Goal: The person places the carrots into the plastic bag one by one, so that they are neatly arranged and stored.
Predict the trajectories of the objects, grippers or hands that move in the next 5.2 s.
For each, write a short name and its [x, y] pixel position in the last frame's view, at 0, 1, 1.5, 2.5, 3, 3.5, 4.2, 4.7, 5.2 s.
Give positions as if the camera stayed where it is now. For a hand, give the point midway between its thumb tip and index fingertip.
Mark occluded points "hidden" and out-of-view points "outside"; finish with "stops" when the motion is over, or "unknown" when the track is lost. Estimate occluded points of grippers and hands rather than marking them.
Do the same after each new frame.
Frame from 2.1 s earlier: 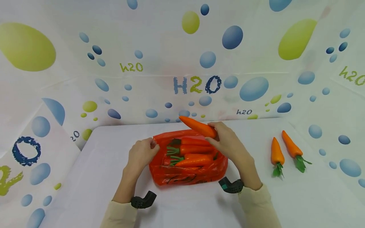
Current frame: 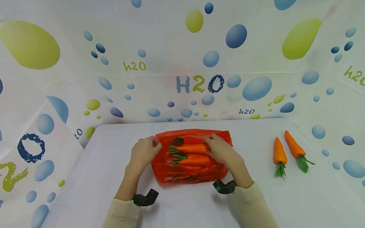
right hand: [199, 148] [204, 144] [210, 136] [233, 127] [240, 128] [246, 130] [256, 133] [260, 135] [266, 137]

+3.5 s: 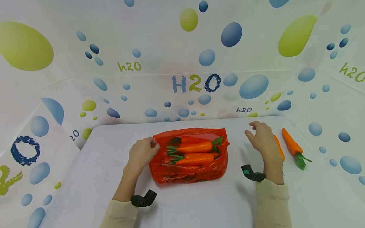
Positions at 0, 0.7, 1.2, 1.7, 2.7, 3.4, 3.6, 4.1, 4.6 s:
light orange carrot with green leaves: [280, 150] hidden hidden hidden hidden [274, 150] [274, 147] [271, 147] [268, 144]
right hand: [243, 129] [253, 131] [257, 133] [263, 136] [263, 143] [265, 147] [268, 149] [267, 152] [264, 150]

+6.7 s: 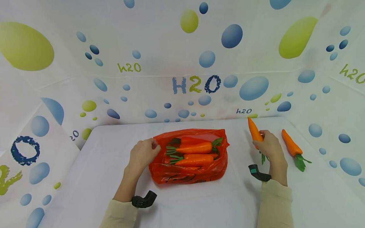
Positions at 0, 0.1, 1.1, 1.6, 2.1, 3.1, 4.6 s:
light orange carrot with green leaves: [255, 133] [256, 133] [250, 130] [249, 130] [247, 130] [244, 128] [220, 124]
right hand: [253, 138] [252, 138] [246, 134] [245, 134] [244, 134] [241, 133] [220, 129]

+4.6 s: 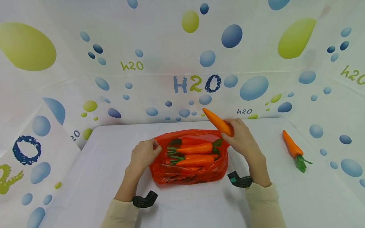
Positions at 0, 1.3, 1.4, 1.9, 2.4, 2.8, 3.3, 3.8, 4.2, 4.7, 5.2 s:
light orange carrot with green leaves: [220, 124] [209, 129] [209, 129] [210, 129] [210, 130] [209, 130] [209, 131] [206, 131] [200, 132] [191, 145] [191, 151]
right hand: [219, 128] [210, 133] stops

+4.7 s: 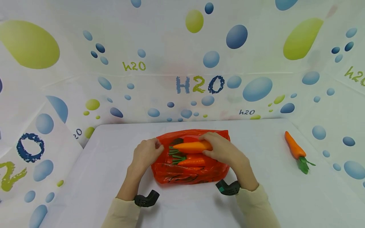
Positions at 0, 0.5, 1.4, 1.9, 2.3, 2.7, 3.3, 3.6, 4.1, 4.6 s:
right hand: [196, 146] [197, 151] [202, 144] [214, 136] [225, 132] [237, 129] [245, 128] [248, 128] [255, 127] [263, 127]

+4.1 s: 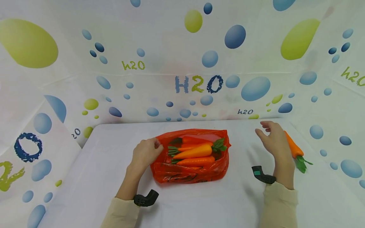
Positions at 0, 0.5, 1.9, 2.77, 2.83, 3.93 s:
orange carrot with green leaves: [294, 147] [294, 147] [291, 144] [292, 144] [293, 143] [278, 141]
right hand: [253, 126] [262, 127] [281, 145] [286, 150] [286, 150] [272, 147]

